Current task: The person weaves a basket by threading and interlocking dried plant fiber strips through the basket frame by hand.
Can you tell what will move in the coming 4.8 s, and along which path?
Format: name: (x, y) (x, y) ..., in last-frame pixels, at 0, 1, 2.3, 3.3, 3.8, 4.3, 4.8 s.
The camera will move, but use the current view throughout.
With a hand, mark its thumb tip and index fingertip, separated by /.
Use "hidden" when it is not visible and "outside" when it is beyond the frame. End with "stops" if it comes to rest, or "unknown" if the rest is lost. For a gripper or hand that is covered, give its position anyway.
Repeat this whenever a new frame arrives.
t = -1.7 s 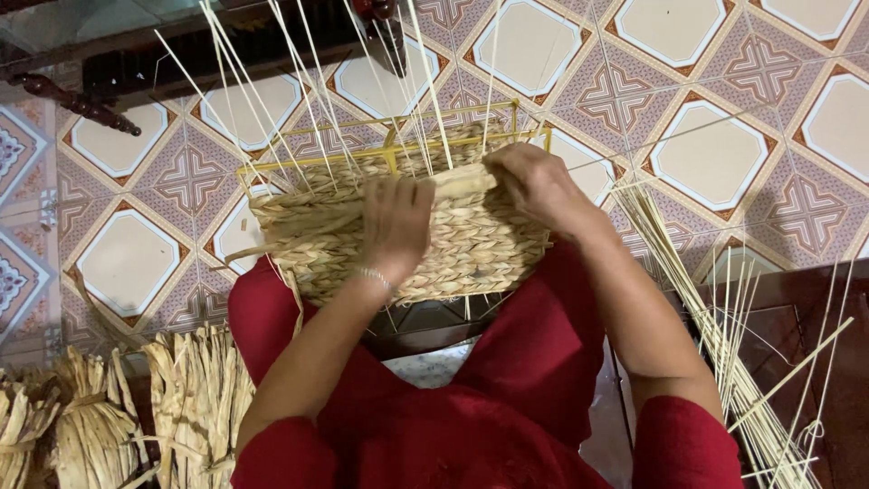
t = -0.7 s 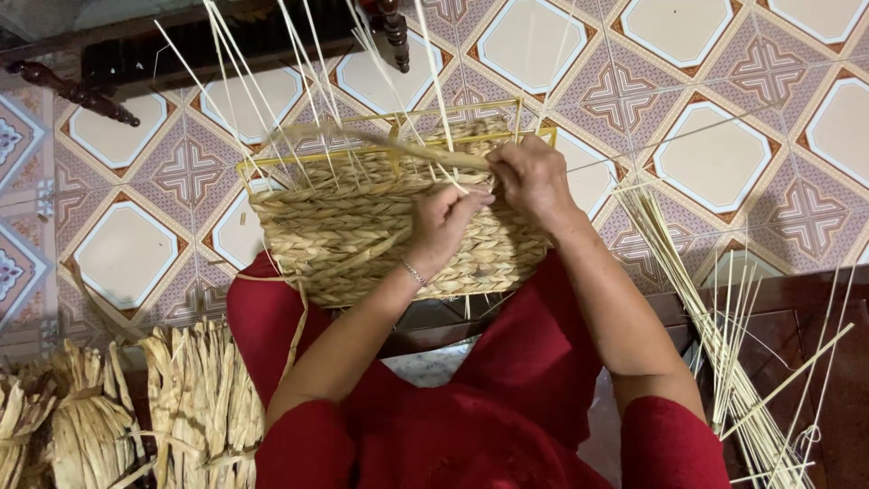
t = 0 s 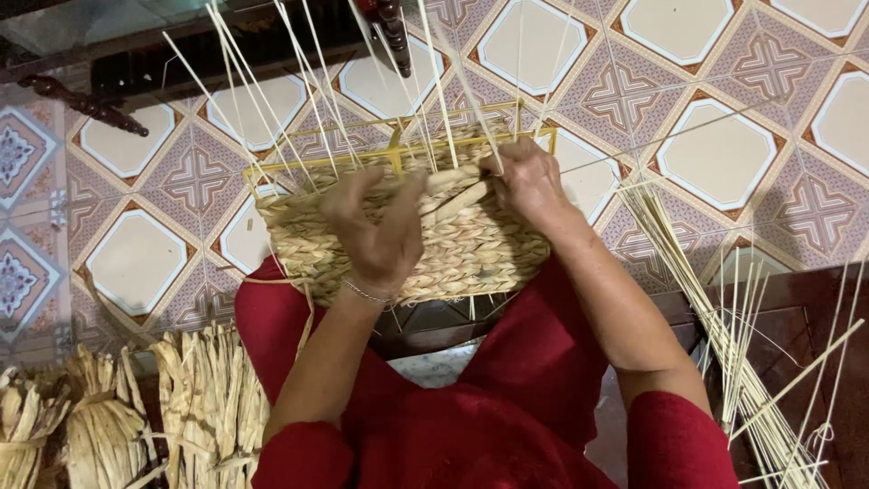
woven basket on yellow wire frame: (407, 221) (409, 224) (418, 225) stops
dried plant fiber strip: (455, 204) (431, 192) (432, 235) (411, 177) (420, 144) (440, 275) (438, 278)
dried plant fiber strip: (434, 181) (331, 229) (312, 224) (312, 268) (311, 294) (428, 186) (427, 187)
left hand: (427, 171)/(429, 149) (404, 209)/(411, 201) (398, 190)/(406, 192) (416, 185)/(421, 174) (449, 157)/(449, 157) (436, 197)/(420, 176) (424, 237)/(416, 198)
right hand: (491, 165)/(484, 164) (485, 175)/(476, 155) (482, 158)/(482, 168) (466, 184)/(460, 171) (477, 178)/(470, 163) (460, 190)/(455, 176) (459, 154)/(477, 145)

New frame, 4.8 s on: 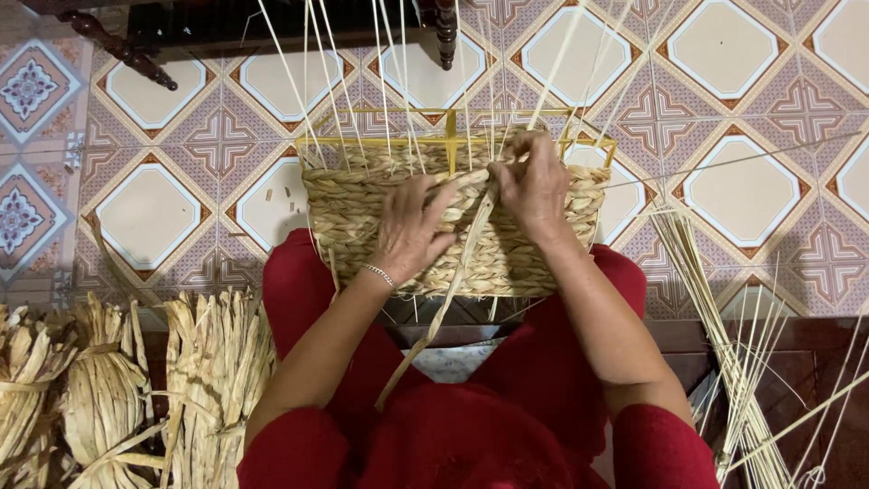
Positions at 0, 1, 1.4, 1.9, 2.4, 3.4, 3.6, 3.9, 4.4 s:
dried plant fiber strip: (459, 272) (424, 138) (430, 224) (442, 196) (448, 117) (455, 203) (442, 216) (430, 237) (420, 248)
dried plant fiber strip: (462, 179) (461, 198) (434, 179) (335, 201) (348, 243) (441, 179) (447, 167) (440, 182) (429, 182)
left hand: (450, 229)/(452, 189) (463, 179)/(466, 186) (416, 184)/(417, 172) (446, 211)/(455, 189) (448, 173)/(452, 169) (446, 168)/(447, 159) (444, 177)/(441, 173) (415, 184)/(419, 191) (266, 246)/(261, 236)
right hand: (497, 151)/(518, 145) (484, 165)/(484, 165) (471, 170)/(477, 178) (465, 162)/(474, 162) (480, 160)/(476, 157) (483, 195)/(467, 170) (488, 184)/(477, 167) (473, 173)/(470, 171) (472, 181)/(472, 172)

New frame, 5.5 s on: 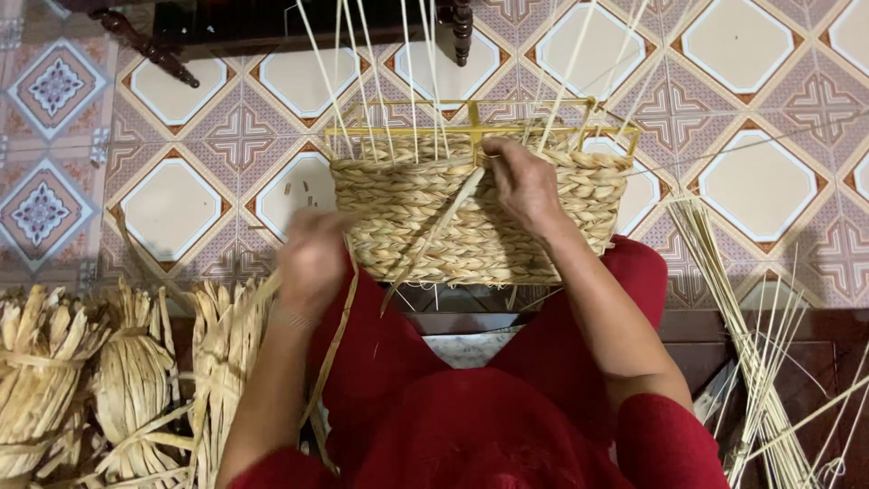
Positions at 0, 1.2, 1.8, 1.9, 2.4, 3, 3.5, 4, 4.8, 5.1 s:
dried plant fiber strip: (434, 231) (422, 159) (405, 126) (399, 136) (427, 200) (423, 169) (432, 191) hidden hidden hidden
long dried plant fiber strip: (265, 292) (298, 208) (331, 240) (324, 246) (311, 253) (264, 189) (343, 87) (340, 171) (298, 190) (281, 198)
left hand: (329, 230)/(341, 224) (391, 156)/(395, 153) (446, 152)/(447, 155) (434, 152)/(443, 157) (409, 181)/(399, 166) (404, 159)/(407, 159) (431, 149)/(436, 129) (424, 196)/(425, 181) (402, 204)/(396, 197) (406, 169)/(405, 164)
right hand: (492, 155)/(483, 148) (466, 166)/(462, 170) (479, 159)/(476, 160) (474, 155)/(471, 157) (465, 155)/(466, 157) (447, 173)/(447, 163) (467, 159)/(466, 174) (446, 157)/(442, 164) (429, 159)/(427, 152) (439, 156)/(434, 163)

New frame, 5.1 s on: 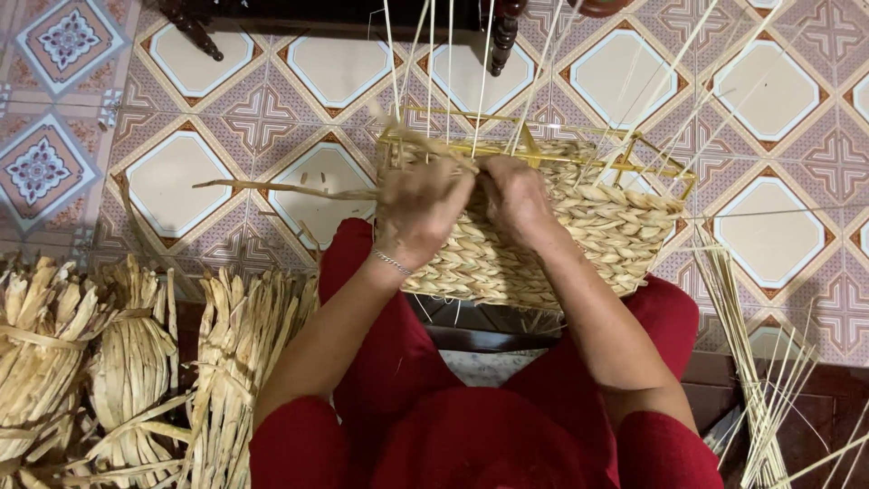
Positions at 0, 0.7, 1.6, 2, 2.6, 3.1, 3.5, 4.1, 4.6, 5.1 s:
long dried plant fiber strip: (319, 192) (406, 171) (375, 287) (390, 263) (453, 194) (319, 277) (286, 217) (295, 234) (324, 250) (397, 175)
long dried plant fiber strip: hidden hidden (201, 394) (221, 275) (317, 170) (310, 210) (238, 171) (373, 90) (360, 106) (389, 250)
left hand: (456, 177)/(456, 171) (459, 194)/(464, 180) (243, 299)/(237, 295) (364, 212)/(360, 201) (463, 172)/(462, 169) (415, 231)/(410, 216) (407, 155)/(412, 151) (432, 164)/(436, 157) (413, 146)/(434, 160) (389, 175)/(383, 165)
right hand: (486, 166)/(480, 173) (476, 170)/(477, 173) (471, 167)/(483, 179) (472, 166)/(481, 169) (476, 178)/(484, 181) (474, 155)/(472, 144) (450, 177)/(446, 159) (466, 162)/(465, 169) (463, 161)/(460, 157) (449, 161)/(460, 179)

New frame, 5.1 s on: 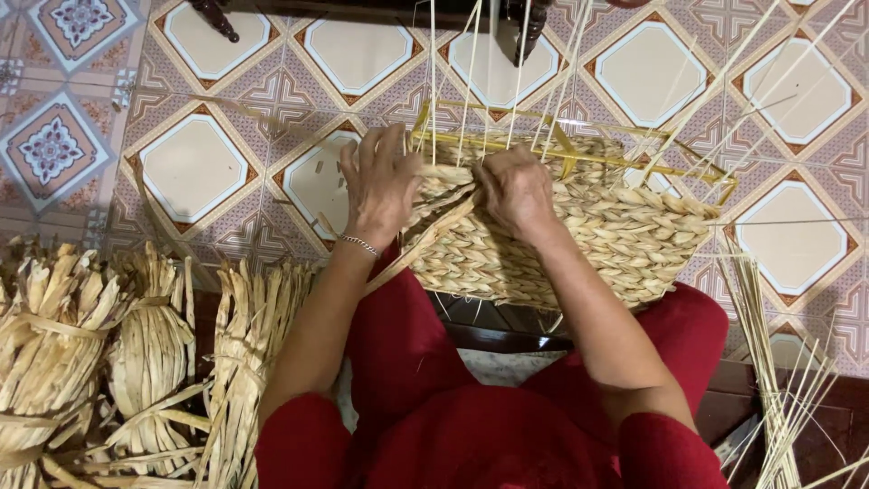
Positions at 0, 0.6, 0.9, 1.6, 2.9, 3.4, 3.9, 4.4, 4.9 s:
long dried plant fiber strip: (428, 174) (349, 155) (301, 139) (452, 179) (302, 182) (305, 193) (370, 117) (352, 173) (317, 150)
long dried plant fiber strip: (414, 250) (343, 259) (287, 127) (335, 93) (315, 177) (404, 68) (432, 208) (390, 240) (303, 174)
left hand: (420, 174)/(415, 163) (436, 220)/(440, 193) (426, 163)/(431, 163) (441, 163)/(453, 174) (422, 178)/(412, 176) (437, 145)/(432, 131) (432, 189)/(433, 179) (413, 164)/(409, 163) (394, 172)/(389, 165)
right hand: (480, 162)/(490, 181) (479, 162)/(471, 156) (471, 173)/(472, 167) (482, 156)/(479, 163) (457, 181)/(456, 169) (464, 166)/(466, 167) (451, 156)/(451, 161) (456, 149)/(462, 150) (432, 175)/(434, 159)

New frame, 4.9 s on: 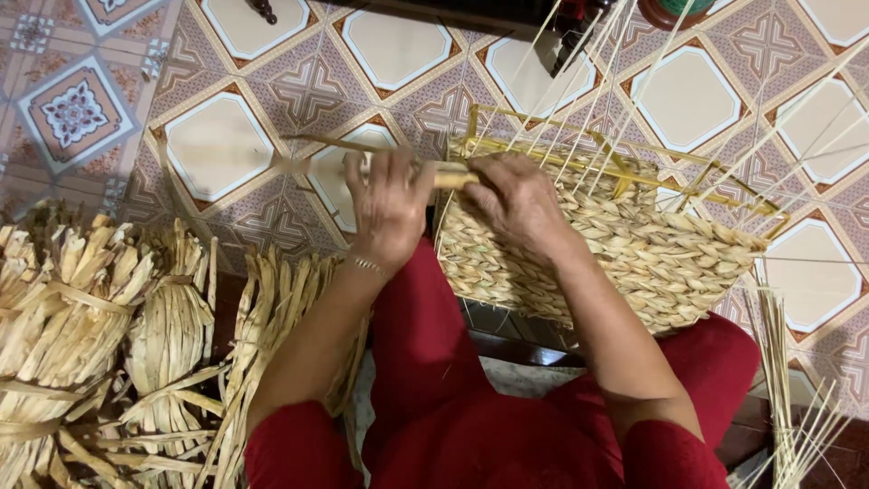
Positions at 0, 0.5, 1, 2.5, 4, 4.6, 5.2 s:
long dried plant fiber strip: (356, 145) (352, 133) (376, 177) (450, 174) (382, 194) (393, 134) (438, 147)
long dried plant fiber strip: (339, 168) (441, 78) (415, 96) (587, 142) (589, 236) (595, 237) (473, 151)
left hand: (430, 175)/(427, 167) (463, 137)/(461, 136) (436, 157)/(413, 160) (443, 155)/(441, 151) (455, 205)/(428, 183) (450, 159)/(444, 151) (453, 159)/(450, 150)
right hand: (469, 181)/(473, 165) (496, 155)/(503, 148) (482, 158)/(481, 149) (479, 198)/(475, 165) (491, 170)/(485, 154) (492, 170)/(487, 156) (483, 162)/(476, 145)

